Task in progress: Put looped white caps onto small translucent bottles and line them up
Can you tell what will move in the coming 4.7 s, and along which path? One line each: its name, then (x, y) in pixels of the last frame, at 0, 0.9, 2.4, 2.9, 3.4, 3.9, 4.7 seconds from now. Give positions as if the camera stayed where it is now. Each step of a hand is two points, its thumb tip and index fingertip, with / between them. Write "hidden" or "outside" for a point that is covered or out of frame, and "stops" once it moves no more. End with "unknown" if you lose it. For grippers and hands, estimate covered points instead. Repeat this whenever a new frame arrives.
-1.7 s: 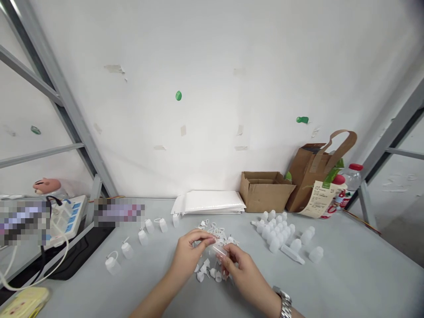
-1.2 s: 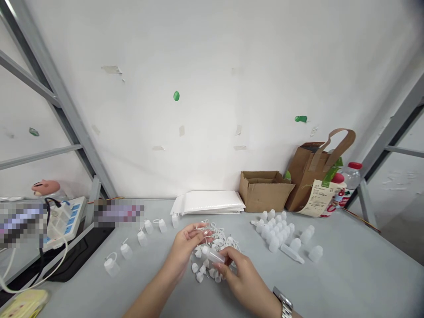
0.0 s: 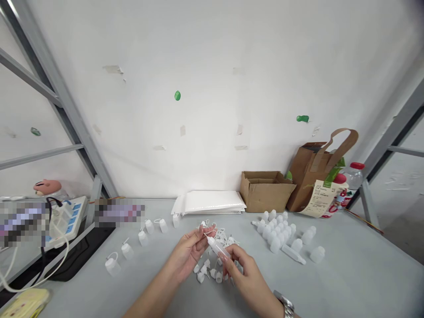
small translucent bottle with looped white cap: (219, 249) (219, 249) (219, 247) (218, 245) (216, 251) (187, 242) (162, 239)
left hand: (204, 227)/(209, 227) (206, 227)/(209, 230) (206, 228)/(210, 233) (205, 224)/(209, 231) (214, 233)/(216, 237) (89, 255)/(68, 244) (77, 267)/(61, 251)
right hand: (221, 254)/(221, 266) (222, 252)/(225, 267) (223, 250)/(222, 265) (223, 250)/(221, 263) (216, 258)/(219, 268) (183, 249)/(190, 253) (156, 247)/(163, 243)

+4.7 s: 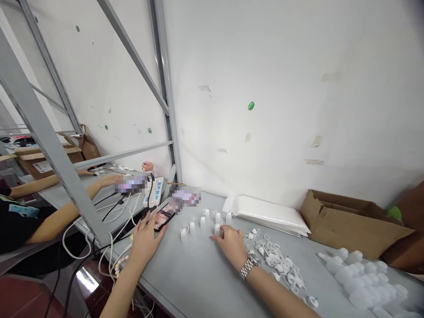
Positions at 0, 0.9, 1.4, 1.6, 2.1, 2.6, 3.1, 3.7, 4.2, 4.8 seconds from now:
small translucent bottle: hidden hidden hidden hidden hidden (345, 258) (318, 264) (305, 266) (298, 263) (297, 268)
left hand: (164, 225)/(157, 210) (173, 217)/(169, 204) (278, 273)/(274, 261) (285, 275)/(279, 264) (268, 252)/(266, 249) (266, 242)/(263, 244) (282, 282)/(277, 269) (273, 262)/(275, 258) (275, 259)/(279, 262) (267, 237)/(267, 238)
right hand: (214, 234)/(218, 233) (250, 260)/(252, 248) (335, 260)/(344, 255) (337, 255)/(337, 251) (348, 252)/(349, 254) (338, 255)/(341, 256) (320, 258)/(319, 260) (303, 266)/(298, 259) (300, 268)/(292, 253) (293, 270)/(286, 262)

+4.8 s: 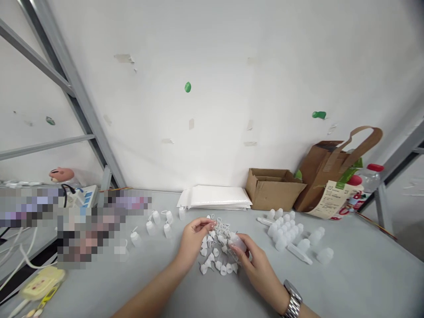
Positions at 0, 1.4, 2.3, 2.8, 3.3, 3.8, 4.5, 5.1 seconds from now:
small translucent bottle: (238, 242) (231, 246) stops
white looped cap: (212, 224) (225, 236) stops
left hand: (214, 223)/(214, 223) (226, 237)/(232, 233) (228, 238)/(237, 236) (225, 236)/(234, 241) (226, 237)/(237, 239) (227, 239)/(234, 230) stops
right hand: (235, 245)/(230, 239) (230, 252)/(227, 244) (228, 250)/(225, 250) (233, 245)/(225, 258) (229, 251)/(223, 260) (227, 253)/(223, 253) (225, 254)/(224, 253) (227, 254)/(227, 255)

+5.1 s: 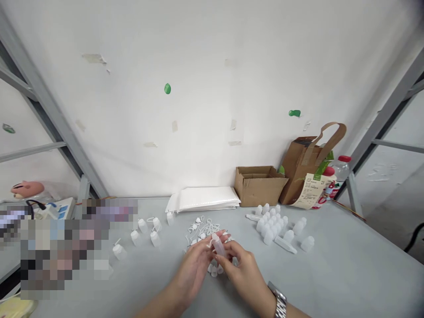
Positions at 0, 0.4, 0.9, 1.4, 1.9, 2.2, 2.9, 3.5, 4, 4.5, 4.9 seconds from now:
small translucent bottle: (219, 246) (217, 246) (218, 247) (225, 238) (224, 238) (221, 243) (226, 235) (220, 246) stops
white looped cap: (214, 236) (214, 235) (214, 237) (199, 223) (195, 226) (195, 227) (200, 225) (210, 238) (211, 239) (212, 241) (212, 237)
left hand: (212, 240)/(222, 233) (211, 238)/(224, 234) (213, 240)/(223, 233) (202, 229)/(207, 223) (195, 227)/(197, 222) (195, 227)/(199, 225) (202, 225)/(203, 222) (212, 240)/(211, 231) (213, 238)/(211, 227) (216, 245)/(212, 234) (214, 237)/(217, 234)
right hand: (216, 255)/(216, 256) (215, 257)/(217, 260) (214, 255)/(214, 255) (221, 248)/(221, 249) (221, 247)/(220, 250) (218, 251)/(218, 252) (223, 242)/(218, 239) (220, 253)/(218, 251) (225, 253)/(221, 250) (226, 255)/(221, 252) (218, 253)/(219, 259)

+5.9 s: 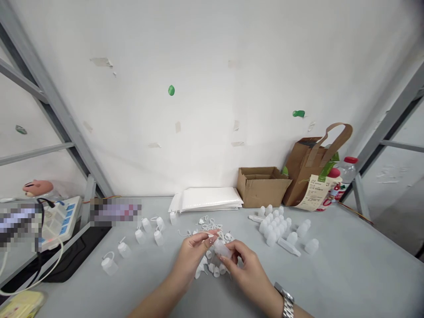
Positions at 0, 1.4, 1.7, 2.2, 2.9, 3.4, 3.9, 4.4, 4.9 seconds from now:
small translucent bottle: (223, 250) (219, 246) (222, 249) (225, 240) (223, 246) (222, 253) (227, 236) (219, 249) (220, 249)
white looped cap: (215, 241) (213, 239) (215, 241) (216, 234) (215, 239) (216, 245) (218, 228) (210, 241) (211, 241)
left hand: (216, 236)/(219, 235) (213, 234)/(213, 231) (214, 236)/(214, 234) (218, 243)/(217, 245) (215, 235)/(216, 237) (216, 239)/(217, 240) (201, 225)/(208, 220) (203, 230)/(208, 224) (204, 232)/(210, 225)
right hand: (220, 255)/(222, 257) (225, 247)/(217, 254) (226, 245)/(222, 258) (229, 245)/(227, 242) (227, 254)/(222, 246) (224, 247)/(224, 263) (230, 244)/(229, 244) (224, 258)/(221, 254) (225, 257)/(222, 254)

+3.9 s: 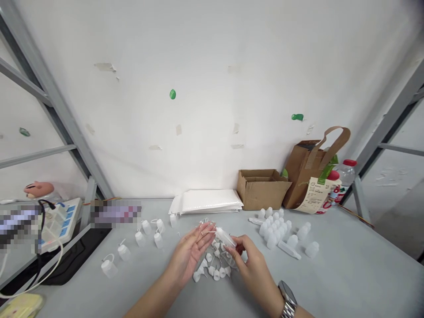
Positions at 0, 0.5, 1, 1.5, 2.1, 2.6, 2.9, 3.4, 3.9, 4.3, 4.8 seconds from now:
small translucent bottle: (227, 238) (219, 252) (220, 252) (220, 252) (219, 253) (217, 259) (164, 271) (72, 301) (90, 287) (93, 283) (102, 270)
white looped cap: (218, 231) (210, 244) (211, 244) (211, 244) (210, 245) (211, 253) (165, 265) (73, 296) (90, 282) (93, 278) (101, 266)
left hand: (201, 227)/(208, 223) (203, 232)/(208, 226) (204, 234)/(210, 228) (206, 236)/(211, 229) (209, 232)/(213, 234) (215, 258)/(215, 242) (174, 267)/(171, 257) (86, 294)/(84, 288) (101, 282)/(95, 276) (106, 279)/(99, 274) (155, 267)/(148, 257)
right hand: (230, 247)/(229, 247) (224, 261)/(221, 257) (225, 259)/(222, 257) (224, 261)/(223, 259) (223, 261)/(222, 261) (225, 272)/(222, 261) (221, 284)/(212, 263) (219, 286)/(209, 270) (219, 288)/(208, 276) (218, 290)/(208, 279) (218, 280)/(210, 268)

